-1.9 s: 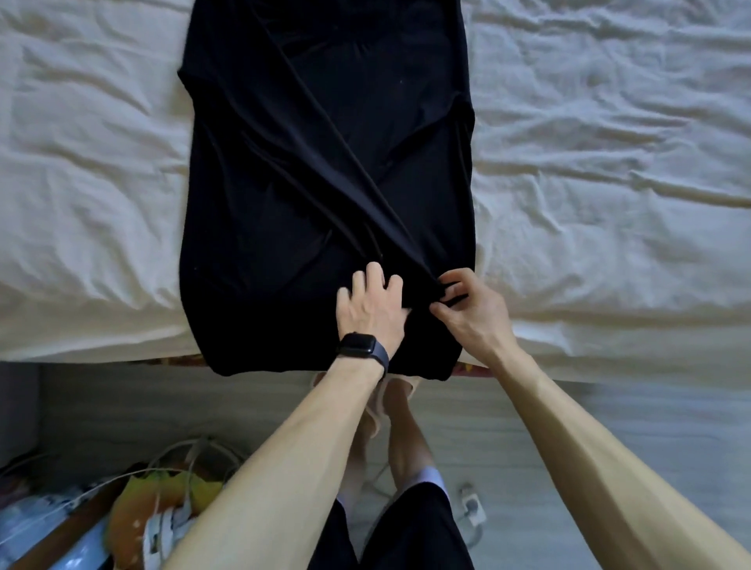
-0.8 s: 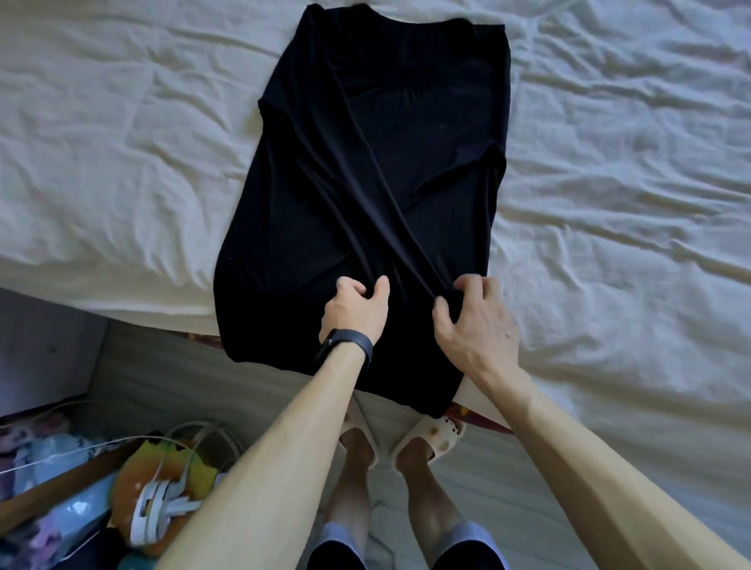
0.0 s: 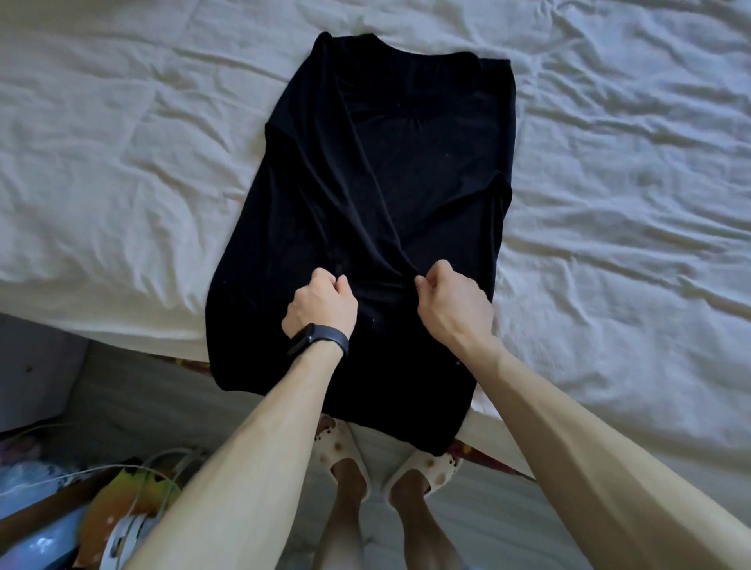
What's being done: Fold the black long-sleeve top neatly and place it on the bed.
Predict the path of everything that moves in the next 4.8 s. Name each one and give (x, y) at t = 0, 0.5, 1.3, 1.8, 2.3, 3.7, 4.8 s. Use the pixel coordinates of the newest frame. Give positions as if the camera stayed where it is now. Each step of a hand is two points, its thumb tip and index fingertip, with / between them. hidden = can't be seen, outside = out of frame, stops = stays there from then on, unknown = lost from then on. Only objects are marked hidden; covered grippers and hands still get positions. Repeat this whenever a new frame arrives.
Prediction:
black long-sleeve top: (373, 229) (371, 226) (376, 235) (357, 250) (355, 255) (295, 468) (349, 243)
left hand: (339, 275)/(334, 287) (404, 338)/(386, 282) (221, 366)/(209, 369) (167, 376)/(183, 372) (198, 386)/(180, 389) outside (200, 138)/(204, 158)
right hand: (424, 273)/(434, 288) (428, 346)/(440, 344) (431, 424)/(434, 460) (444, 460)/(436, 461) (445, 452)/(433, 471) outside (547, 212)/(535, 223)

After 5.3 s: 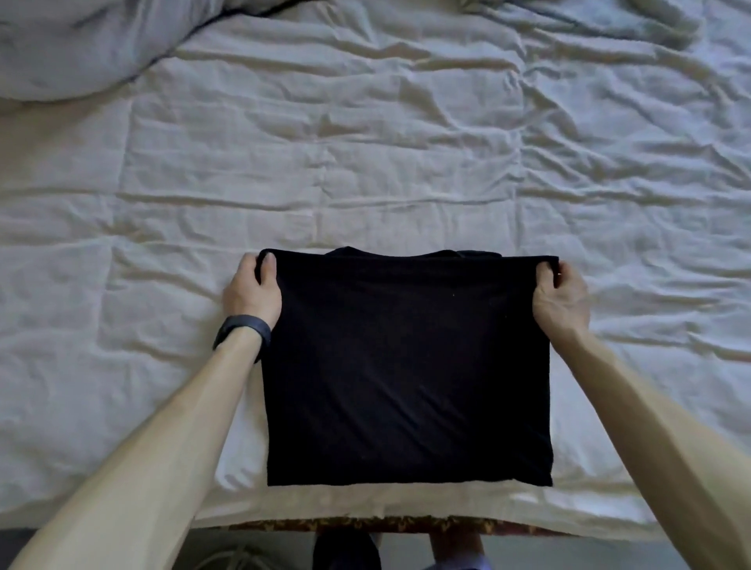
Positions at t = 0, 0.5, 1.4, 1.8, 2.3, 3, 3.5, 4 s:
left hand: (265, 254)/(268, 270) (275, 253)/(263, 254) (283, 453)/(284, 471) (236, 468)/(236, 475) (389, 420)/(375, 371) (385, 339)/(365, 300) (545, 467)/(535, 398) (540, 430)/(524, 415)
right hand: (546, 263)/(539, 280) (534, 250)/(538, 261) (550, 446)/(547, 466) (580, 448)/(569, 458) (403, 412)/(409, 371) (483, 287)/(491, 250) (611, 428)/(618, 385) (615, 405)/(608, 376)

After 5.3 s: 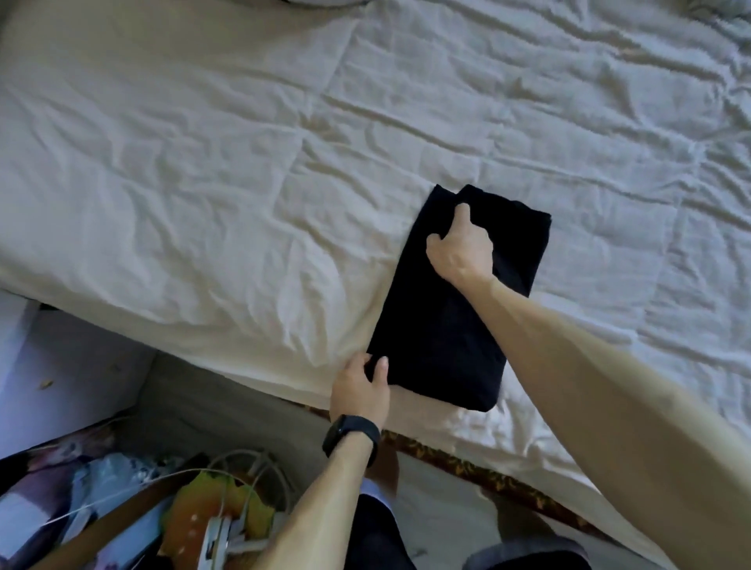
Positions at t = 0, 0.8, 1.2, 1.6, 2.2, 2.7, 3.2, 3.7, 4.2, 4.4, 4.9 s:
black long-sleeve top: (455, 303) (442, 290) (447, 289) (454, 308) (449, 315) (445, 328) (426, 429) (443, 385) (442, 363) stops
left hand: (380, 355)/(371, 355) (377, 347)/(370, 348) (384, 348)/(374, 341) (376, 362)/(373, 367) (375, 374)/(367, 376) (357, 389)/(349, 369) (331, 501)/(348, 508) (380, 406)/(378, 402) (397, 298)/(389, 319) (400, 295)/(391, 314) (409, 314)/(403, 317)
right hand: (439, 236)/(453, 222) (444, 244)/(485, 235) (453, 390)/(481, 355) (491, 425)/(506, 398) (485, 452)/(470, 405) (480, 469)/(476, 423) outside/(455, 558) (495, 474)/(510, 447) (524, 347)/(527, 353) (520, 335)/(517, 354) (504, 351)/(507, 353)

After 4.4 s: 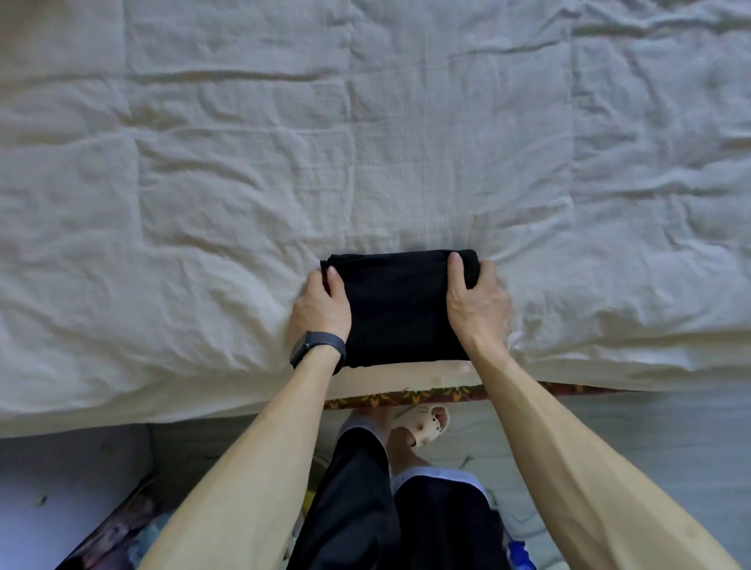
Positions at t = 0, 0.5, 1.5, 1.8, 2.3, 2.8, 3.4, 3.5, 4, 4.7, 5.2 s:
black long-sleeve top: (400, 308) (402, 308) hidden hidden hidden hidden hidden hidden hidden hidden outside
left hand: (326, 267)/(328, 289) (343, 282)/(339, 287) unknown
right hand: (459, 255)/(467, 272) (449, 279)/(456, 277) unknown

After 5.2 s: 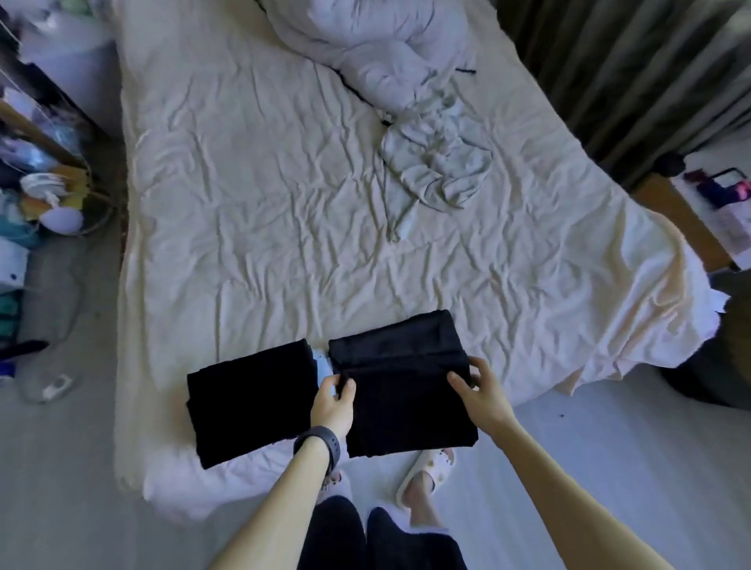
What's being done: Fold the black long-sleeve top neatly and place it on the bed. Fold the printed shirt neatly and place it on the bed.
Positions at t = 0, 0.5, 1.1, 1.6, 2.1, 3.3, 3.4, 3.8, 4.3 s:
black long-sleeve top: (406, 409) (398, 365) (400, 366) stops
left hand: (349, 377)/(345, 377) (353, 351)/(342, 355) (403, 380)/(390, 344) (385, 372)/(383, 346) (293, 342)/(301, 314) unknown
right hand: (450, 373)/(458, 360) (426, 329)/(435, 322) (409, 355)/(409, 328) (428, 365)/(431, 337) (429, 344)/(423, 315) unknown

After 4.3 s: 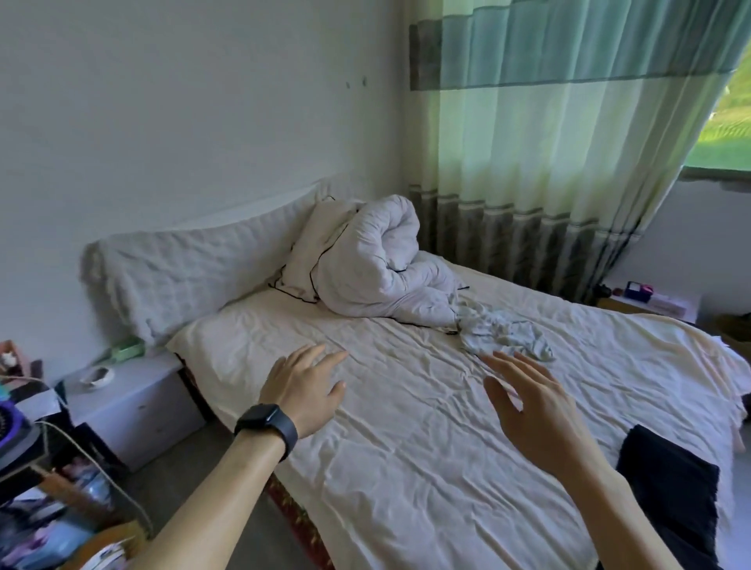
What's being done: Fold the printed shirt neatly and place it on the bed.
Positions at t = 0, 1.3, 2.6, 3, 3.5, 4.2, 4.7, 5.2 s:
pale printed shirt: (502, 333) (502, 333) (451, 316) (361, 319) (316, 300) (317, 309) (292, 308) (291, 294)
left hand: (342, 379)/(345, 346) (412, 369)/(421, 367) (451, 299)/(450, 298) (387, 260)/(384, 261) (275, 286)/(302, 284) (279, 246)/(284, 247) (286, 217)/(286, 216) (274, 214)/(282, 215)
right hand: (488, 380)/(478, 357) (437, 388)/(444, 394) (433, 340)/(444, 353) (377, 276)/(372, 280) (316, 215)/(311, 221) (338, 269)/(350, 269) (274, 320)/(271, 325) (284, 232)/(296, 222)

